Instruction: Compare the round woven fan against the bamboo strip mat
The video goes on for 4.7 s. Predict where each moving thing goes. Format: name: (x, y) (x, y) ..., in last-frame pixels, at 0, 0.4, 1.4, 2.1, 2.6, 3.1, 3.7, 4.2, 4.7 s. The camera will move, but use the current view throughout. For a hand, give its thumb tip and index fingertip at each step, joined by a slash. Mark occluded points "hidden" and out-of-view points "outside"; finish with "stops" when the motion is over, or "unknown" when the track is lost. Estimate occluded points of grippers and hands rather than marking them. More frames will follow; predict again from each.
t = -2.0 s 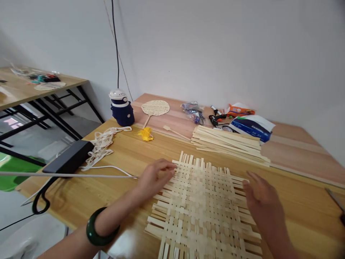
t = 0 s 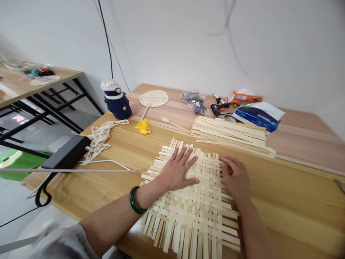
woven bamboo strip mat: (191, 194) (192, 193) (191, 196) (190, 192) (191, 193) (189, 192) (188, 177) (188, 177) hidden
right hand: (225, 164)/(219, 160) (224, 164)/(219, 160) (224, 164)/(219, 159) (225, 164)/(220, 160) (219, 162)/(219, 156) (221, 164)/(219, 161) (231, 152)/(230, 147) (147, 120)/(144, 117) (139, 111)/(144, 113)

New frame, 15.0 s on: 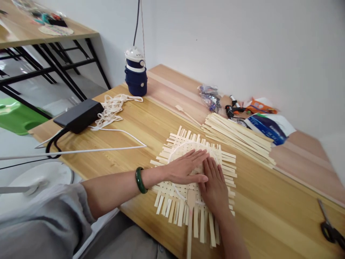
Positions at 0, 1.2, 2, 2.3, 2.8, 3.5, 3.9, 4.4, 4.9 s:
round woven fan with yellow tassel: (195, 173) (195, 174) (196, 172) (195, 173) (196, 174) (196, 174) (195, 172) (196, 171) (196, 158)
left hand: (207, 178)/(209, 154) (199, 147)/(210, 154) (192, 136)/(207, 149) (192, 136)/(207, 150) (193, 136)/(207, 150) (202, 147)/(209, 156) (207, 179)/(211, 163) (189, 201)/(198, 170) (189, 179)/(197, 156)

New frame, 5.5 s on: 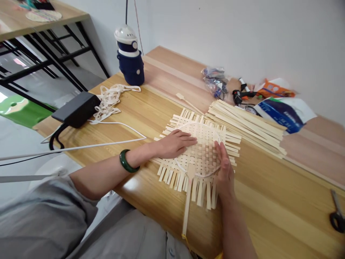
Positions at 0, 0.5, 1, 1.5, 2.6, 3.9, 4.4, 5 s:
left hand: (187, 149)/(198, 143) (187, 164)/(199, 142) stops
right hand: (227, 159)/(222, 143) (266, 166)/(238, 148) (263, 169)/(246, 157) stops

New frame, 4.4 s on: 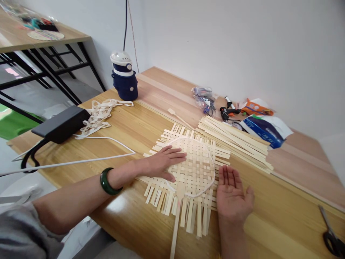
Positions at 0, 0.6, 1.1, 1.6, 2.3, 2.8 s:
round woven fan with yellow tassel: (189, 167) (187, 167) (186, 167) (186, 167) (182, 136) (178, 98)
right hand: (251, 185)/(235, 172) (251, 185)/(235, 172) (251, 185)/(235, 173) (232, 182)/(224, 175) unknown

